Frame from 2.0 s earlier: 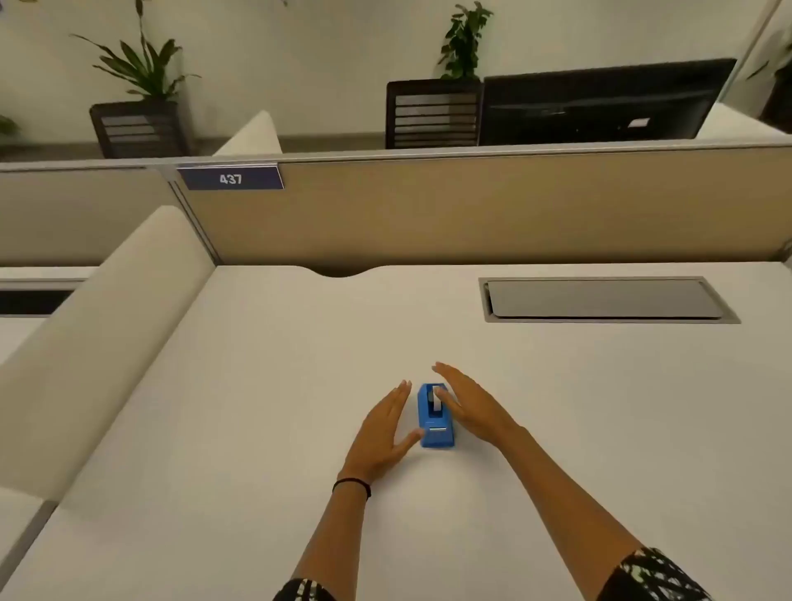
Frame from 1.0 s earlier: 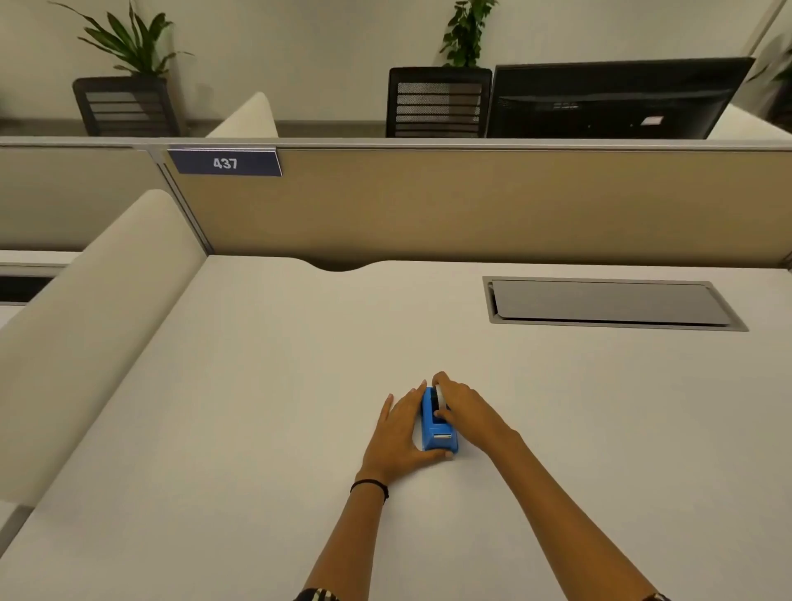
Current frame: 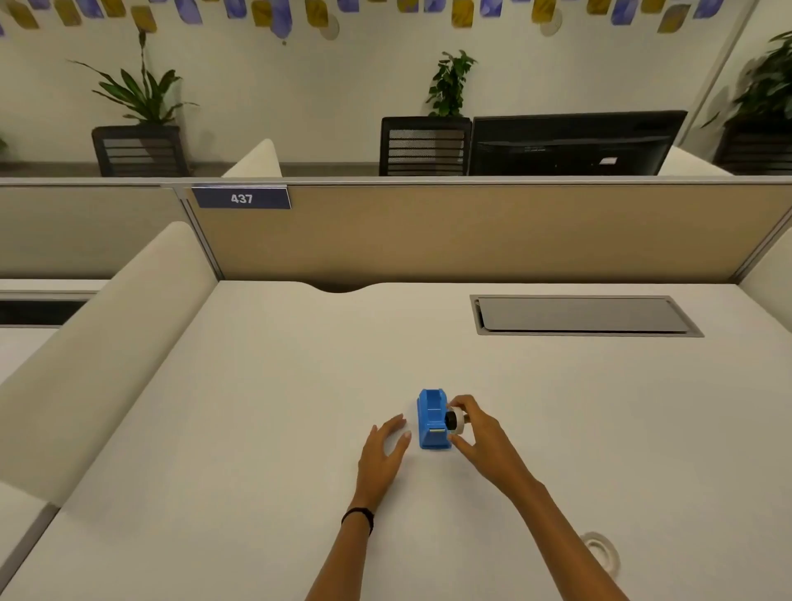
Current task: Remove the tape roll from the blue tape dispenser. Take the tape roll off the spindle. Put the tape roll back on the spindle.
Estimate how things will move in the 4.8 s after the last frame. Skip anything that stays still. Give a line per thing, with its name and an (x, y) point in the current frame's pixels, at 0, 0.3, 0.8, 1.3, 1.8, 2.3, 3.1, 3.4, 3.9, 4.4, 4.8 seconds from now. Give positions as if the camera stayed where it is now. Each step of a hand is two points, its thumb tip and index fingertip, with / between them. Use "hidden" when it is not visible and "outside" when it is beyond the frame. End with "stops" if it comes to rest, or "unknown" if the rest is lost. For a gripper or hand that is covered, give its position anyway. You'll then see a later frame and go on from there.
small white tape roll: (458, 420) (459, 435) (463, 461) (450, 457) (432, 462) (433, 479) (475, 501) (477, 501) (485, 510) (536, 407) (544, 394)
black tape spindle: (452, 420) (453, 433) (462, 462) (452, 459) (448, 468) (450, 470) (483, 500) (486, 502) (471, 499) (451, 482) (451, 483)
left hand: (407, 434)/(406, 417) (399, 459)/(406, 446) (452, 457)/(464, 447) (450, 456)/(449, 446) (434, 455)/(436, 451) (431, 465)/(424, 458) (473, 494)/(475, 490) (479, 494)/(482, 496) (468, 493)/(471, 493) (444, 479)/(447, 477) (444, 478)/(446, 477)
right hand: (445, 436)/(447, 408) (444, 448)/(450, 416) (452, 468)/(453, 436) (455, 459)/(461, 436) (435, 475)/(437, 453) (441, 475)/(444, 454) (468, 501)/(470, 489) (471, 501)/(470, 492) (484, 499)/(483, 488) (542, 406)/(541, 401) (569, 417)/(567, 402)

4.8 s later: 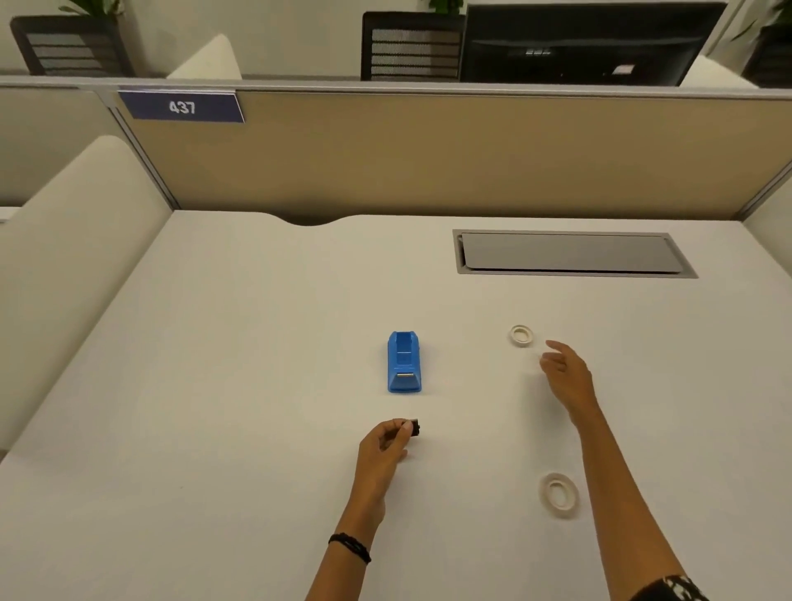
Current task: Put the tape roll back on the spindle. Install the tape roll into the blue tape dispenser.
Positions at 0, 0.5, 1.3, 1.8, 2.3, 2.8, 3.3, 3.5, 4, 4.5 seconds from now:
larger clear tape roll: (559, 494) (555, 476) (483, 508) (440, 446) (423, 444) (423, 432) (416, 434) (418, 439) (408, 415) (409, 335)
black tape spindle: (415, 427) (410, 432) (415, 442) (425, 434) (428, 437) (426, 433) (423, 429) (424, 432) (415, 414) (403, 338)
left hand: (408, 422)/(410, 422) (407, 428)/(409, 426) (411, 439)/(413, 435) (421, 427)/(422, 422) (414, 421)/(421, 424) (417, 417)/(423, 418) (407, 421)/(416, 423) (409, 423)/(416, 426) (396, 406)/(403, 405) (421, 388)/(397, 330)
right hand: (545, 361)/(544, 346) (534, 465)/(539, 445) (470, 523)/(465, 481) (427, 453)/(425, 414) (413, 452)/(402, 423) (416, 426)/(417, 396) (407, 436)/(410, 408) (406, 443)/(407, 412) (397, 426)/(400, 392) (400, 349)/(401, 322)

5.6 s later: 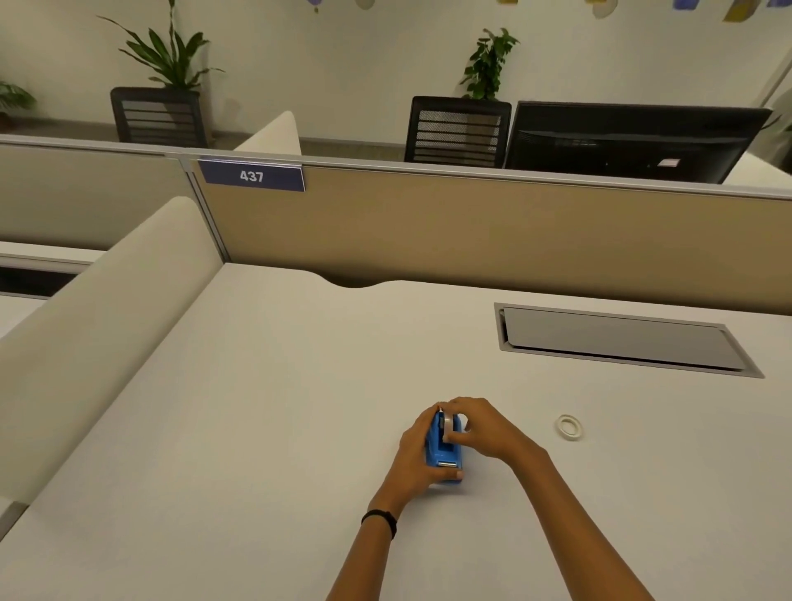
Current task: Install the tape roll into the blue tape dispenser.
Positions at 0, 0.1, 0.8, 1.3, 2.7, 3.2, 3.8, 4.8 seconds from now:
left hand: (465, 470)/(441, 407) (465, 470)/(439, 409) (463, 470)/(437, 409) (464, 464)/(439, 410) (450, 431)/(440, 409) stops
right hand: (444, 433)/(437, 415) (444, 431)/(439, 416) (442, 438)/(439, 408) (449, 425)/(443, 421) (453, 423)/(452, 426) (451, 424)/(450, 422) (451, 424)/(450, 420) (449, 417)/(447, 418)

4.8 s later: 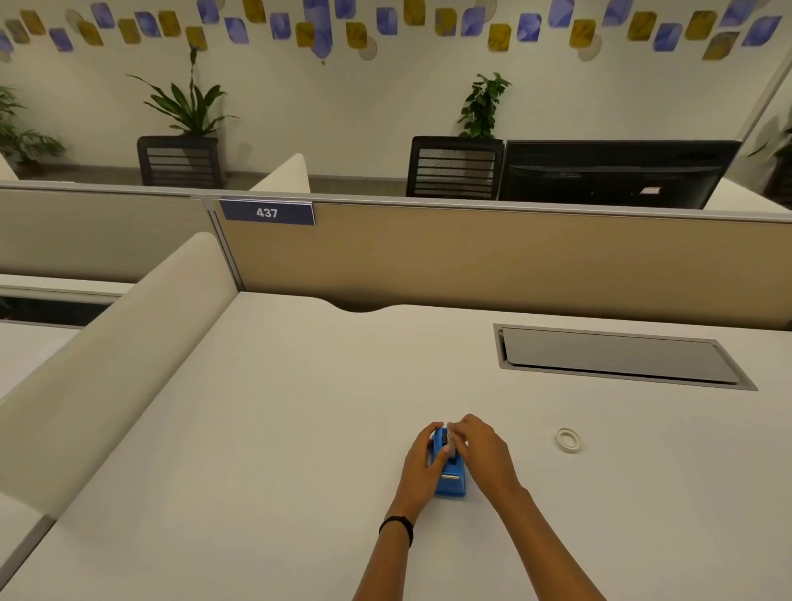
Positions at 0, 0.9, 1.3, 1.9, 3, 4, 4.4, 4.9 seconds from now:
right hand: (451, 429)/(449, 431) (453, 443)/(450, 437) (453, 435)/(449, 426) (454, 437)/(454, 436) (448, 425)/(453, 428) (455, 423)/(455, 431) (449, 449)/(446, 425) (444, 451)/(446, 423)

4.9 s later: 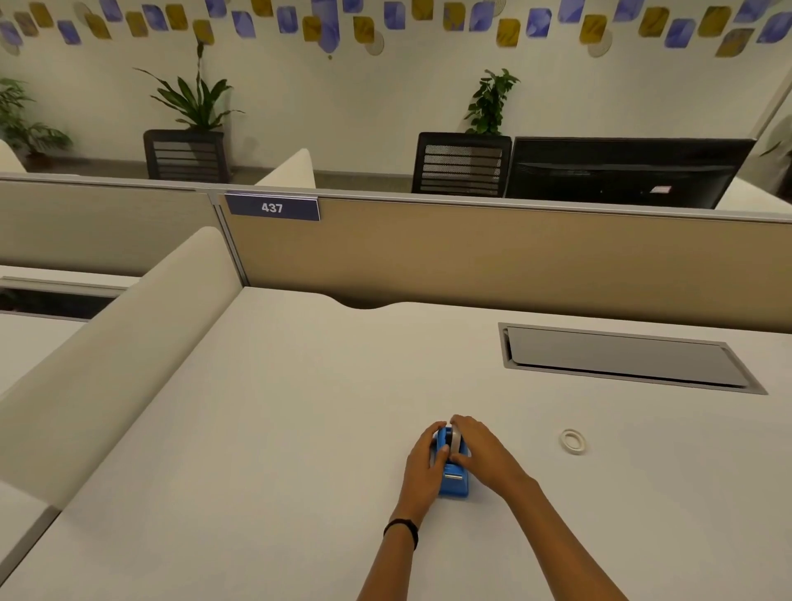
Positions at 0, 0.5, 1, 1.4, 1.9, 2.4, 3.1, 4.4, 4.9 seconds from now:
left hand: (446, 444)/(441, 423) (446, 437)/(449, 428) (438, 434)/(447, 420) (443, 435)/(448, 423) (457, 447)/(446, 440) (453, 449)/(453, 439) (454, 451)/(438, 421) (457, 446)/(453, 427) (456, 446)/(452, 426)
right hand: (447, 451)/(450, 423) (447, 447)/(453, 429) (447, 455)/(445, 423) (451, 443)/(451, 423) (462, 442)/(455, 423) (468, 435)/(451, 418) (454, 446)/(448, 426) (456, 443)/(448, 426) (457, 441)/(450, 421)

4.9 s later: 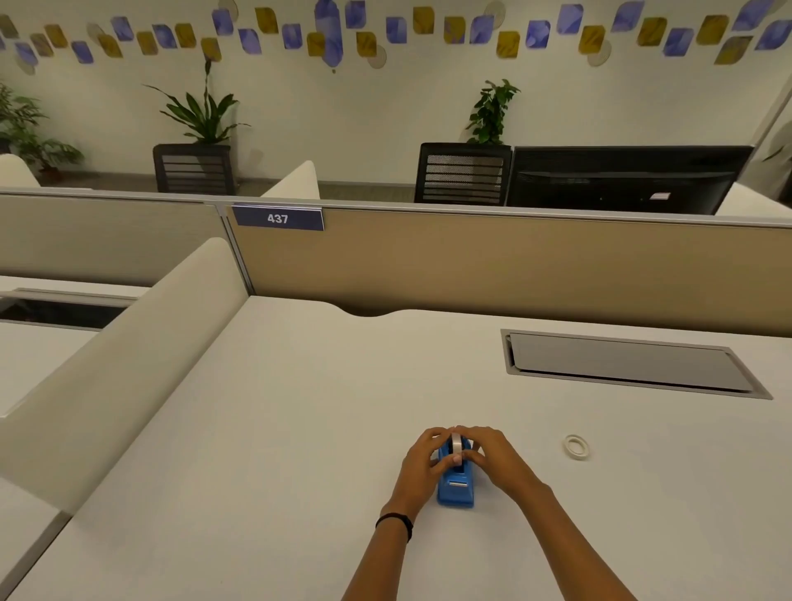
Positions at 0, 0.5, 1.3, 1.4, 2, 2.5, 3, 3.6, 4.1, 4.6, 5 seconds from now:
right hand: (460, 445)/(453, 426) (460, 449)/(456, 429) (458, 449)/(454, 436) (457, 451)/(453, 434) (457, 439)/(456, 431) (454, 432)/(456, 437) (460, 434)/(461, 436) (459, 432)/(460, 438) (461, 454)/(459, 437) (455, 455)/(452, 439) (458, 453)/(458, 443)

